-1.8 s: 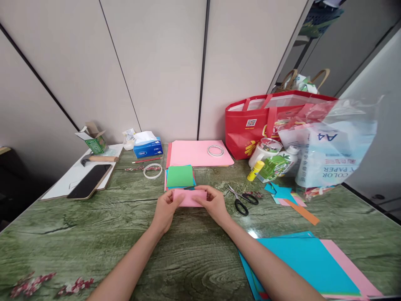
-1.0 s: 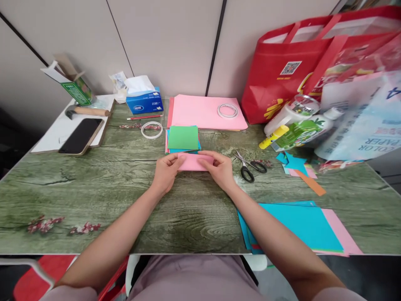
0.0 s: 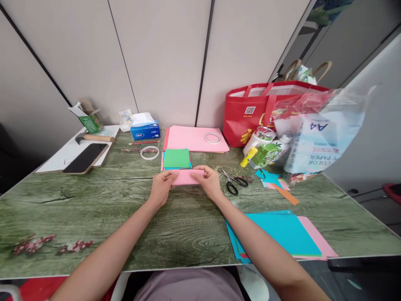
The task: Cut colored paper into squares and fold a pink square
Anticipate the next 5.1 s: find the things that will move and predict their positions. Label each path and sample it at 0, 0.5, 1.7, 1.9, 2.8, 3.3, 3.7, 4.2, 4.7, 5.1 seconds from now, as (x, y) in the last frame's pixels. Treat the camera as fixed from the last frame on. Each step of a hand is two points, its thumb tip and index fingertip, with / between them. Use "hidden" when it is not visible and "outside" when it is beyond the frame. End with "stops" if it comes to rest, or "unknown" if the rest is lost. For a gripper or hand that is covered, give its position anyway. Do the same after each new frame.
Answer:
small pink paper square: (187, 177) (185, 177) (185, 176) (185, 176) (184, 178) (184, 177) (186, 176) (183, 174) (181, 172) (175, 167)
left hand: (179, 174)/(181, 173) (180, 175)/(181, 175) (179, 172)/(181, 170) (179, 172)/(181, 170) (181, 176)/(180, 179) (180, 175)/(181, 175) (180, 175)/(180, 176) (178, 172)/(179, 172) (176, 171)/(177, 169) (169, 166)/(169, 164)
right hand: (192, 175)/(194, 171) (192, 175)/(194, 171) (192, 174)/(193, 171) (192, 174)/(192, 170) (190, 176)/(191, 173) (188, 178)/(191, 168) (185, 183)/(187, 175) (187, 182)/(187, 175) (188, 182)/(191, 177) (192, 175)/(190, 170)

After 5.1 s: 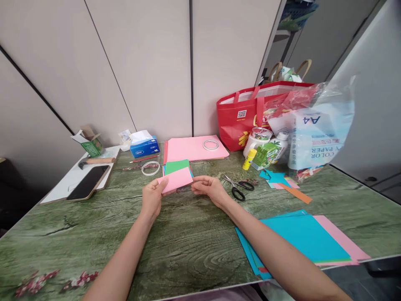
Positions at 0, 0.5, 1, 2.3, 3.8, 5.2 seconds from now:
small pink paper square: (176, 180) (180, 182) (184, 191) (186, 186) (182, 184) (179, 181)
left hand: (170, 180)/(171, 178) (173, 181)/(175, 179) (181, 188)/(183, 187) (188, 193)/(186, 188) (183, 188)/(182, 184) (181, 187)/(186, 183)
right hand: (194, 186)/(193, 180) (193, 188)/(194, 180) (191, 191)/(189, 187) (191, 193)/(190, 181) (192, 193)/(194, 177) (191, 188)/(187, 188)

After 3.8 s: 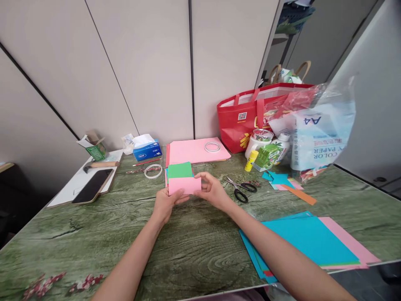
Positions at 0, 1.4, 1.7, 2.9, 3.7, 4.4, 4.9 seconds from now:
left hand: (186, 190)/(185, 186) (184, 189)/(189, 185) (186, 190)/(188, 188) (181, 189)/(181, 186) (184, 192)/(190, 190) (185, 189)/(183, 185) (184, 188)/(175, 175)
right hand: (194, 195)/(196, 179) (194, 190)/(189, 189) (189, 198)/(191, 198) (199, 186)/(198, 184) (195, 195)/(193, 194) (195, 188)/(195, 186) (195, 192)/(198, 173)

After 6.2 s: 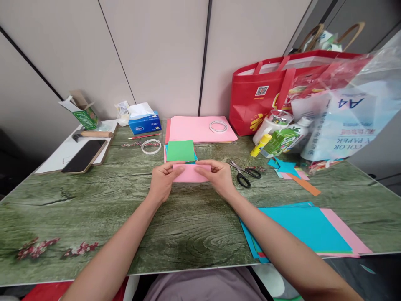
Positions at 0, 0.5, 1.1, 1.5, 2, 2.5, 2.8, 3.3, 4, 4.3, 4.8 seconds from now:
left hand: (186, 169)/(185, 163) (185, 168)/(185, 164) (184, 168)/(185, 165) (183, 167)/(184, 165) (184, 167)/(184, 166) (188, 171)/(189, 172) (194, 178)/(192, 170) (192, 175)/(191, 173) (185, 168)/(185, 172) (186, 169)/(186, 166) (190, 174)/(186, 177)
right hand: (196, 170)/(196, 165) (196, 170)/(196, 165) (196, 170)/(197, 164) (197, 169)/(199, 163) (197, 170)/(196, 166) (195, 176)/(194, 175) (197, 169)/(198, 170) (198, 168)/(198, 170) (199, 167)/(199, 168) (199, 168)/(199, 169) (195, 172)/(196, 167)

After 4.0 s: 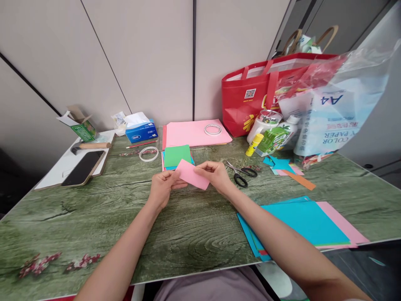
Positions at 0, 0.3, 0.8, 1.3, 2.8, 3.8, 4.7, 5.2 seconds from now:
small pink paper square: (192, 175) (192, 175) (190, 182) (190, 185) (183, 175) (190, 174) (196, 164) (191, 166)
left hand: (182, 172)/(182, 177) (183, 174)/(183, 170) (187, 178)/(184, 182) (190, 181)/(189, 178) (181, 172)/(179, 170) (186, 174)/(191, 175) (173, 166)/(176, 160) (190, 183)/(190, 164)
right hand: (195, 171)/(196, 172) (195, 172)/(196, 173) (192, 176)/(193, 171) (192, 176)/(194, 174) (194, 171)/(195, 174) (197, 167)/(200, 165) (202, 168)/(195, 162) (196, 170)/(191, 164)

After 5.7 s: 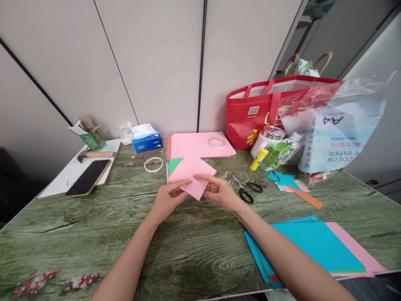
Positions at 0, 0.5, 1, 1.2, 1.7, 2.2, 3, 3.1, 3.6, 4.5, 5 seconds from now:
small pink paper square: (193, 176) (195, 178) (194, 178) (192, 178) (193, 175) (197, 181) (197, 184) (197, 184) (201, 188) stops
left hand: (190, 194)/(192, 182) (192, 200)/(192, 185) (186, 186)/(188, 178) (187, 188)/(186, 178) (192, 187)/(169, 162) (194, 190)/(188, 174) (194, 190)/(192, 185) (194, 190)/(193, 184) (195, 192)/(195, 188) (194, 191)/(193, 193) (193, 190)/(192, 194)
right hand: (201, 195)/(195, 177) (200, 198)/(198, 188) (199, 197)/(197, 189) (197, 199)/(197, 191) (198, 190)/(202, 182) (199, 192)/(198, 181) (199, 191)/(201, 174) (199, 191)/(206, 166) (199, 191)/(204, 171) (199, 193)/(201, 178) (200, 192)/(201, 178)

